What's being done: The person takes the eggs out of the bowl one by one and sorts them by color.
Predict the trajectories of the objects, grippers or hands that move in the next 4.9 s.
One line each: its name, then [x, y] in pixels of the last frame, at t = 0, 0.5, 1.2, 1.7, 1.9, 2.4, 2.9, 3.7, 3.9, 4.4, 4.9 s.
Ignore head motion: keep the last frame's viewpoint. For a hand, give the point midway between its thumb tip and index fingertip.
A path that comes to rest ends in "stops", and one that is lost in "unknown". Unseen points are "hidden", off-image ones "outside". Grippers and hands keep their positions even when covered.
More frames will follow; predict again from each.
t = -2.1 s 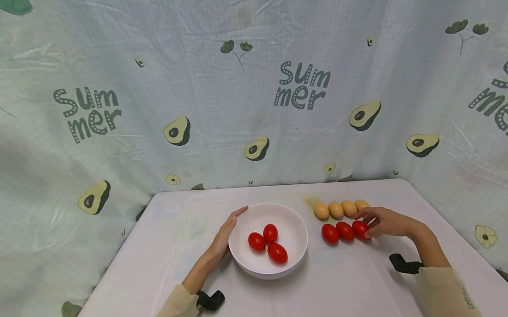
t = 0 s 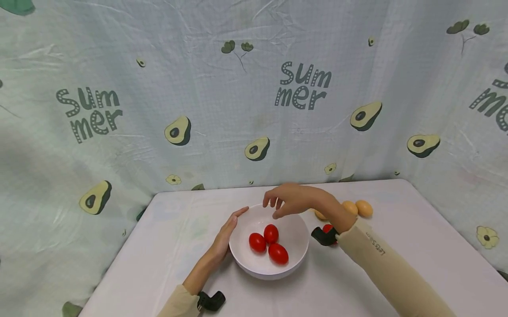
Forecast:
red egg: [271, 233] [271, 233] [271, 235] [269, 235] [269, 232] [271, 226] [274, 216] [308, 206] [325, 206] [364, 211] [380, 218]
right hand: [267, 214] [259, 228] [260, 234] [261, 238] [261, 236] [262, 229] [267, 220] [300, 208] [318, 208] [356, 211] [370, 217]

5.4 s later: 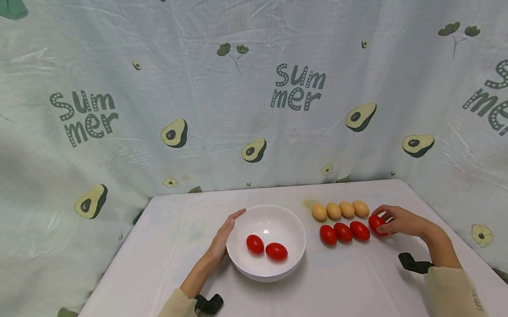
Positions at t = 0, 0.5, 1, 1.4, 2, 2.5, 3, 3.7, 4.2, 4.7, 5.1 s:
right hand: [370, 224] [369, 226] [369, 227] [368, 226] [371, 221] [359, 208] [317, 202] [251, 217] [243, 233] [245, 242] [249, 246]

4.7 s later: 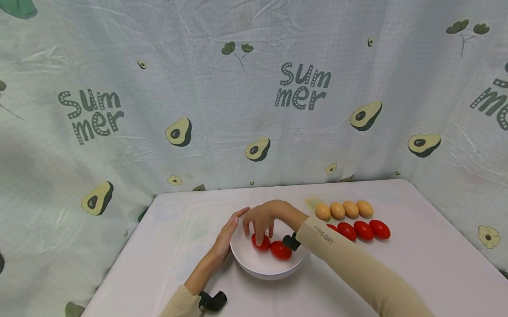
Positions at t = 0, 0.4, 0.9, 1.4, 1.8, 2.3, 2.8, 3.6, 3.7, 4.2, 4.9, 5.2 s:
red egg: [260, 242] [260, 241] [260, 239] [264, 225] [271, 217] [281, 212] [301, 204] [353, 205] [361, 206] [388, 210] [395, 224] [395, 225]
right hand: [249, 240] [253, 244] [253, 242] [256, 229] [264, 221] [274, 215] [292, 206] [347, 205] [355, 206] [380, 210] [389, 222] [387, 223]

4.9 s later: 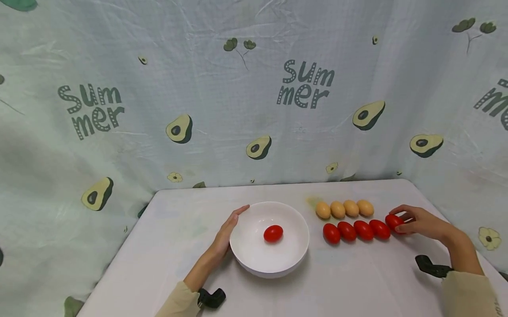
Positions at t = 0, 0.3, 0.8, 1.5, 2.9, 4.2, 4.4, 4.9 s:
right hand: [389, 222] [388, 223] [388, 224] [388, 224] [331, 206] [259, 234] [262, 235] [264, 240]

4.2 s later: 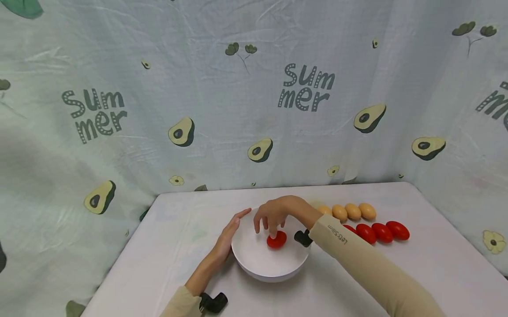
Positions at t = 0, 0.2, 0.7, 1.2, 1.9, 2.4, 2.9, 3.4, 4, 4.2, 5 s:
red egg: [276, 240] [276, 240] [276, 240] [276, 241] [278, 229] [287, 217] [315, 205] [359, 203] [400, 206] [405, 212] [414, 225]
right hand: [261, 237] [263, 238] [265, 243] [267, 246] [268, 235] [276, 223] [306, 211] [346, 206] [392, 205] [397, 212] [408, 222]

